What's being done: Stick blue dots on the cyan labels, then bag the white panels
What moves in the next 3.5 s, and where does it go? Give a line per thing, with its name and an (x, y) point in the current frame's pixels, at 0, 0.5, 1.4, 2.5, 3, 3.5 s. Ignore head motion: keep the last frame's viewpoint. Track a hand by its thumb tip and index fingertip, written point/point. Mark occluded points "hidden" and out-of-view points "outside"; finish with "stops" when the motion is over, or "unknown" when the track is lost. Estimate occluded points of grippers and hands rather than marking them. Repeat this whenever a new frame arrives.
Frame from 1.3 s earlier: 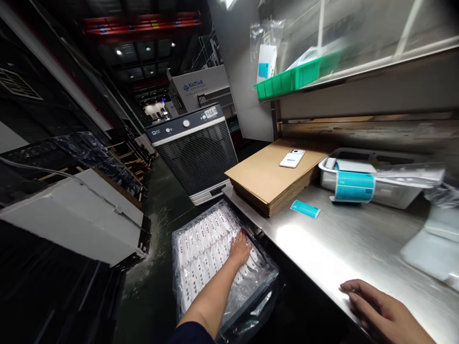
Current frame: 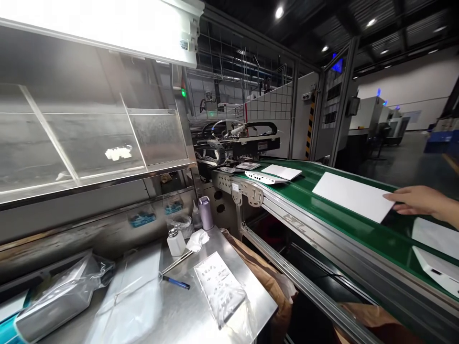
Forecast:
white rectangular panel: (353, 196) (300, 216) outside outside outside (171, 332)
right hand: (379, 187)/(394, 198) (335, 216)/(323, 219) (220, 317)/(221, 303) (205, 333)/(202, 324) outside outside

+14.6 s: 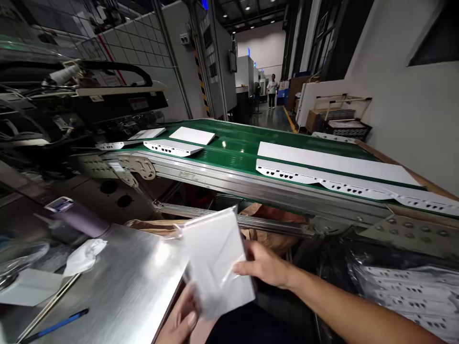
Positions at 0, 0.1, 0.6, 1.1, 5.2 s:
white panel in clear bag: (214, 263) (249, 250) (380, 259) (378, 259) hidden
white rectangular panel: (217, 263) (252, 250) (380, 259) (378, 259) hidden
white rectangular panel: (192, 136) (192, 136) (192, 136) (192, 136) (139, 314)
left hand: (196, 300)/(201, 272) (200, 285)/(205, 266) (223, 279)/(228, 274) (222, 281)/(226, 277) outside
right hand: (233, 273)/(225, 259) (280, 265)/(269, 247) (417, 271)/(400, 258) (368, 256)/(383, 257) outside/(100, 338)

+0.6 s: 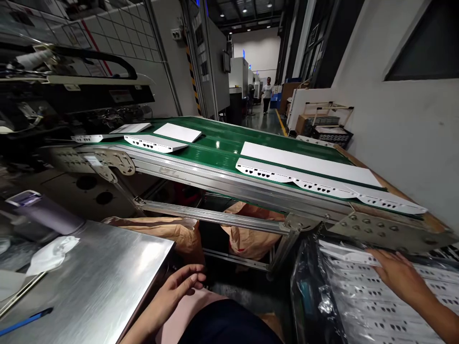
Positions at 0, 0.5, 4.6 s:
white rectangular panel: (178, 132) (178, 132) (114, 311)
left hand: (197, 272)/(204, 268) (196, 274)/(203, 271) outside
right hand: (378, 265)/(366, 253) (340, 252)/(353, 253) outside/(62, 331)

